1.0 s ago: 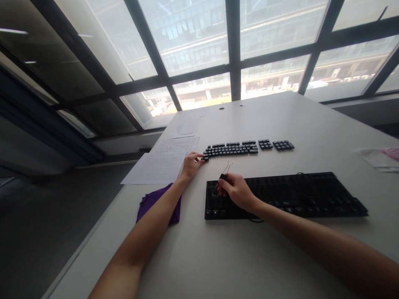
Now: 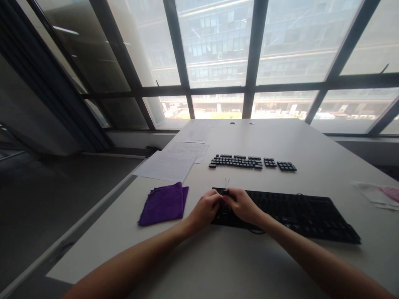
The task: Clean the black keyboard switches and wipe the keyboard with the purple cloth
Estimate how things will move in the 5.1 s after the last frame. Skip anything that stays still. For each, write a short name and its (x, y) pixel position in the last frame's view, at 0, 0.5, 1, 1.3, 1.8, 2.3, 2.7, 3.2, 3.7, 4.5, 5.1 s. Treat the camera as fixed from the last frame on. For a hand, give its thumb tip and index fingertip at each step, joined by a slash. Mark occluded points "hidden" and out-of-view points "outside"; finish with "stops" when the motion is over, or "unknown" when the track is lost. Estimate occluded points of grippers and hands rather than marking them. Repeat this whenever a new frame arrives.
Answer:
wire keycap puller: (226, 192) (228, 198) (228, 198) (234, 187) (239, 184) stops
small black keycap: hidden hidden hidden hidden (218, 180) (221, 170) (220, 166) (218, 163) (217, 164) (228, 170) (222, 168)
left hand: (219, 201)/(226, 205) (224, 215)/(228, 211) (228, 208)/(227, 201) (226, 205)/(228, 201) (218, 183)/(217, 180) (219, 172)/(221, 171) (219, 168)/(220, 167) (217, 166)/(219, 163) (218, 166)/(218, 164) (226, 173)/(228, 171) (221, 171)/(225, 171)
right hand: (223, 197)/(225, 203) (228, 203)/(226, 209) (227, 199)/(225, 203) (230, 189)/(230, 195) (234, 184)/(234, 192) (234, 185)/(234, 194) stops

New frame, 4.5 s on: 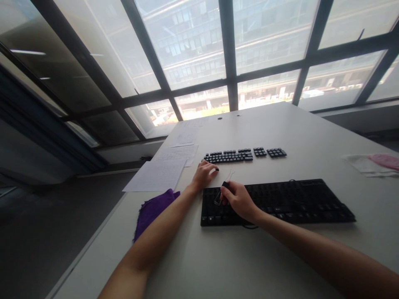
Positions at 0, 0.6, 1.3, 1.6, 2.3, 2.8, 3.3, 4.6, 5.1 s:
wire keycap puller: (225, 184) (225, 184) (225, 184) (225, 185) (225, 185) (230, 181) (222, 194) (224, 192) (228, 186)
small black keycap: (217, 169) (211, 168) (211, 166) (210, 165) (208, 164) (207, 166) stops
left hand: (217, 171)/(219, 170) (212, 170)/(216, 170) (211, 168)/(214, 168) (210, 168)/(212, 167) (208, 167)/(210, 165) (207, 165)/(209, 160) (216, 205)/(222, 203) (223, 208)/(220, 196) (224, 209)/(225, 205)
right hand: (220, 187)/(223, 196) (221, 187)/(223, 195) (221, 188)/(223, 196) (221, 188)/(223, 196) (221, 188)/(223, 196) (225, 182)/(226, 188) (220, 198)/(223, 205) (221, 196)/(221, 200) (224, 190)/(225, 194)

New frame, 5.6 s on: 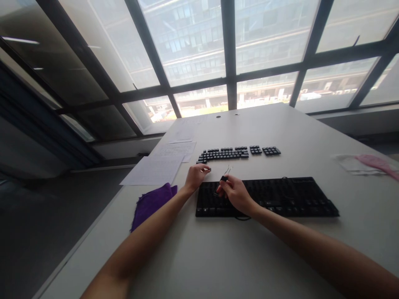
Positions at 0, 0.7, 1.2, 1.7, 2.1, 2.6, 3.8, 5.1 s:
wire keycap puller: (223, 179) (224, 179) (226, 177) (217, 193) (226, 194) (227, 186) (231, 179) (231, 181)
small black keycap: (208, 170) (207, 161) hidden hidden hidden hidden hidden hidden
small black keycap: hidden hidden hidden hidden hidden (222, 197) (211, 159) hidden
left hand: (209, 170)/(210, 169) (208, 163)/(209, 161) (205, 164)/(208, 161) (215, 197)/(220, 199) (225, 207)/(223, 204) (224, 201)/(221, 194) (213, 162)/(213, 161) (198, 164)/(194, 158)
right hand: (220, 181)/(219, 184) (220, 181)/(220, 187) (223, 180)/(224, 185) (218, 199)/(219, 204) (224, 196)/(224, 202) (225, 190)/(224, 193) (227, 181)/(227, 189) (226, 183)/(227, 191)

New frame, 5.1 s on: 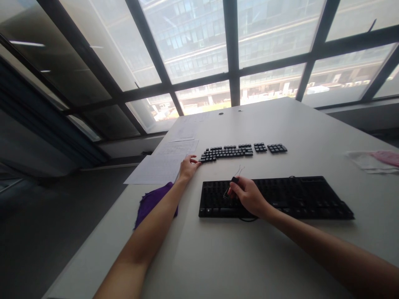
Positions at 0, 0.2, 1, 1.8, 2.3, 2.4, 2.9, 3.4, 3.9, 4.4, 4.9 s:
wire keycap puller: (234, 180) (235, 180) (228, 193) (234, 187) (237, 180) (238, 180) (239, 178) (237, 180) (239, 178) (240, 180) (235, 198)
small black keycap: hidden hidden hidden hidden (231, 192) (231, 195) (217, 166) (216, 158) hidden hidden hidden
left hand: (201, 162)/(196, 157) (201, 163)/(197, 157) (227, 199)/(231, 197) (232, 203)/(233, 196) (230, 198)/(235, 195) (230, 198)/(233, 195) (219, 166)/(219, 165) (217, 160)/(218, 160) (216, 157)/(218, 156) (229, 190)/(235, 189) (230, 195)/(235, 196)
right hand: (230, 183)/(231, 191) (230, 182)/(231, 190) (229, 196)/(231, 202) (233, 191)/(233, 197) (234, 185)/(233, 186) (234, 183)/(233, 185) (235, 181)/(234, 185) (234, 182)/(234, 188) (236, 180)/(236, 187) (237, 184)/(239, 190) (236, 201)/(234, 206)

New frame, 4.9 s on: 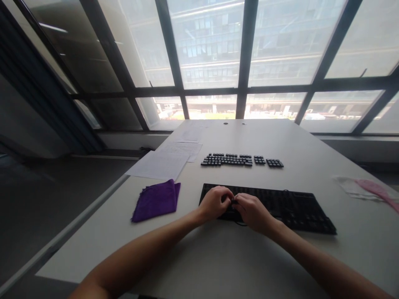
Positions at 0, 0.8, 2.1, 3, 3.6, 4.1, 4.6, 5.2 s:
wire keycap puller: (234, 201) (245, 190) (250, 183) (249, 183) (247, 192) (238, 203) (249, 190) (250, 188)
small black keycap: hidden (237, 200) (229, 182) (222, 162) hidden hidden hidden hidden
left hand: (229, 198)/(234, 199) (238, 203)/(237, 194) (229, 184)/(230, 182) (224, 164)/(224, 164) (240, 195)/(244, 196) (238, 211)/(241, 209) (243, 206)/(244, 205) (240, 202)/(245, 199)
right hand: (235, 204)/(232, 208) (241, 193)/(240, 195) (246, 184)/(245, 187) (246, 184)/(244, 191) (244, 194)/(244, 198) (240, 206)/(240, 211) (247, 194)/(247, 201) (246, 191)/(246, 194)

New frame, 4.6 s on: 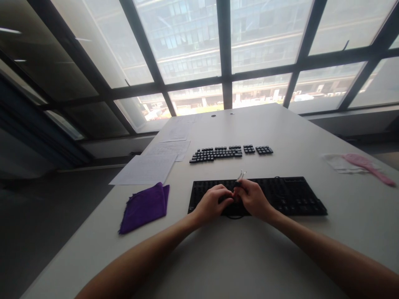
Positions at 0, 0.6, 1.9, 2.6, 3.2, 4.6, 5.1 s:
wire keycap puller: (238, 184) (238, 182) (239, 179) (243, 175) (235, 185) (244, 183) (245, 180)
small black keycap: (234, 198) (231, 194) (216, 160) hidden hidden hidden hidden
small black keycap: hidden hidden hidden hidden hidden (238, 198) (218, 170)
left hand: (233, 201)/(234, 199) (230, 197)/(234, 193) (217, 162)/(217, 162) (218, 161)/(220, 161) (230, 198)/(236, 199) (236, 203)/(240, 199) (221, 170)/(220, 168)
right hand: (235, 188)/(236, 195) (234, 185)/(234, 189) (237, 182)/(236, 188) (240, 177)/(240, 182) (236, 188)/(237, 193) (240, 186)/(240, 188) (241, 184)/(241, 188)

